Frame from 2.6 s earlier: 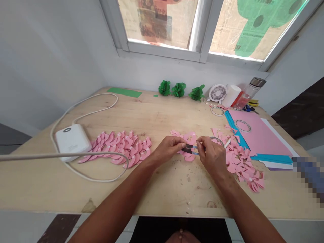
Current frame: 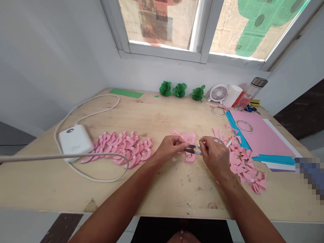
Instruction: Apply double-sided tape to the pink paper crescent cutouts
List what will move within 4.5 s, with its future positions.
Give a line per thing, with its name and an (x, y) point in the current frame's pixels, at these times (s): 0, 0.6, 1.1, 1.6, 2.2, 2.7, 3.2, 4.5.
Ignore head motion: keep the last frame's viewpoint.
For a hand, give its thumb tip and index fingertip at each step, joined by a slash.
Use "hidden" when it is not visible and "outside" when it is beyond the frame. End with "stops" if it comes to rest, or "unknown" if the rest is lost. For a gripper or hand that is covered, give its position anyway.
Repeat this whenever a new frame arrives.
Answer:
small thread snips: (195, 149) (197, 148) (197, 147) (198, 146) (195, 148) (198, 145) (203, 144) (204, 143)
left hand: (190, 144)/(186, 150) (184, 144)/(184, 149) (184, 138)/(184, 147) (182, 143)/(182, 145) (188, 144)/(185, 148) (181, 137)/(179, 141) (183, 138)/(183, 141) (188, 142)/(189, 146)
right hand: (203, 142)/(202, 143) (204, 141)/(204, 143) (205, 141)/(205, 142) (205, 140)/(206, 142) (203, 141)/(203, 143) (208, 139)/(207, 140) (211, 138)/(210, 138) (204, 138)/(204, 141)

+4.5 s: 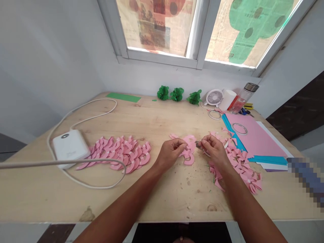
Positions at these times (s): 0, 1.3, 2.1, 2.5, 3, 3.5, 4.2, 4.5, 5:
small thread snips: (202, 145) (217, 148) (217, 148) (217, 148) (217, 148) (217, 148) (217, 148) (217, 148) hidden
right hand: (203, 141)/(202, 143) (194, 148)/(191, 146) (196, 147)/(192, 144) (193, 149)/(190, 146) (194, 147)/(191, 144) (193, 147)/(191, 146) (192, 148)/(193, 150) (192, 150)/(194, 152) (200, 143)/(201, 145)

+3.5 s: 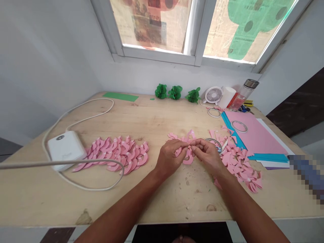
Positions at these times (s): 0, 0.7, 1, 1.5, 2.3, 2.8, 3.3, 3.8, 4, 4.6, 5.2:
left hand: (187, 149)/(191, 147) (187, 150)/(192, 148) (187, 150)/(191, 148) (186, 148)/(189, 144) (181, 140)/(182, 145) (178, 137)/(177, 148) (172, 133)/(171, 143) outside (193, 219)/(201, 225) (179, 137)/(182, 133) (187, 150)/(187, 148)
right hand: (191, 147)/(190, 146) (190, 148)/(192, 150) (190, 149)/(193, 151) (198, 142)/(199, 144) (199, 143)/(199, 144) (197, 148)/(197, 150) (196, 149)/(195, 151) (201, 143)/(200, 143) (201, 143)/(200, 143) (196, 148)/(196, 149) (192, 149)/(192, 152)

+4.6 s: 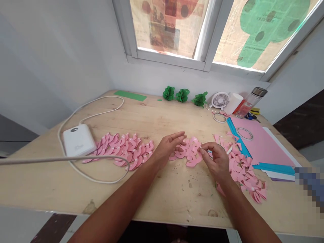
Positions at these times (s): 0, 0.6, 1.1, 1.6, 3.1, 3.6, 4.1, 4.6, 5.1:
pink paper crescent cutout: hidden (188, 144) (189, 145) (190, 144) (193, 146) (193, 146) (192, 144) (194, 147) (193, 146)
left hand: (186, 139)/(188, 135) (193, 152)/(192, 150) (191, 148)/(187, 150) (191, 147)/(188, 149) (192, 151)/(192, 148) (190, 153)/(192, 146) (189, 150)/(189, 143) (191, 152)/(193, 144) (191, 151)/(192, 144)
right hand: (202, 151)/(201, 152) (198, 152)/(197, 155) (194, 155)/(195, 157) (192, 156)/(193, 157) (192, 155)/(192, 156) (192, 154)/(192, 156) (194, 151)/(192, 152) (193, 153)/(195, 155) (193, 153)/(195, 155)

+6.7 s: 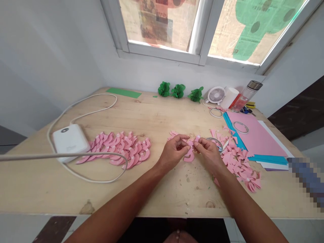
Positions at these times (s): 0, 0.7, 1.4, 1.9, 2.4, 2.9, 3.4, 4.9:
pink paper crescent cutout: (193, 142) (193, 144) (196, 142) (197, 143) (194, 142) (195, 142) (194, 141) (177, 144)
left hand: (191, 147)/(190, 140) (186, 140)/(184, 145) (192, 148)/(190, 143) (183, 139)/(185, 140) (196, 169)/(194, 174) (186, 149)/(191, 144) (187, 145)/(187, 146) (192, 146)/(189, 156)
right hand: (194, 142)/(195, 148) (197, 141)/(198, 147) (198, 141)/(198, 146) (202, 140)/(202, 141) (196, 139)/(198, 145) (199, 138)/(200, 144) (197, 139)/(197, 145) (183, 137)/(185, 143)

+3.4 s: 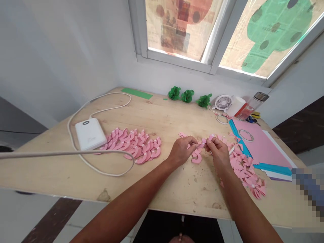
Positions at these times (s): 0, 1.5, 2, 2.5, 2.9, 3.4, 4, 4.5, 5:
pink paper crescent cutout: (204, 143) (190, 143) (145, 155) stops
left hand: (198, 145)/(198, 147) (202, 147)/(199, 156) (200, 156)/(198, 159) (206, 155)/(198, 163) (242, 238)/(222, 219) (211, 173)/(208, 174) (199, 160)/(199, 163) (201, 158)/(204, 161) (209, 151)/(210, 156)
right hand: (207, 141)/(207, 147) (198, 137)/(198, 143) (146, 145)/(153, 150) (183, 127)/(181, 127) (225, 139)/(221, 139) (216, 145)/(213, 147) (209, 139)/(204, 139) (209, 142)/(204, 140) (222, 139)/(220, 140)

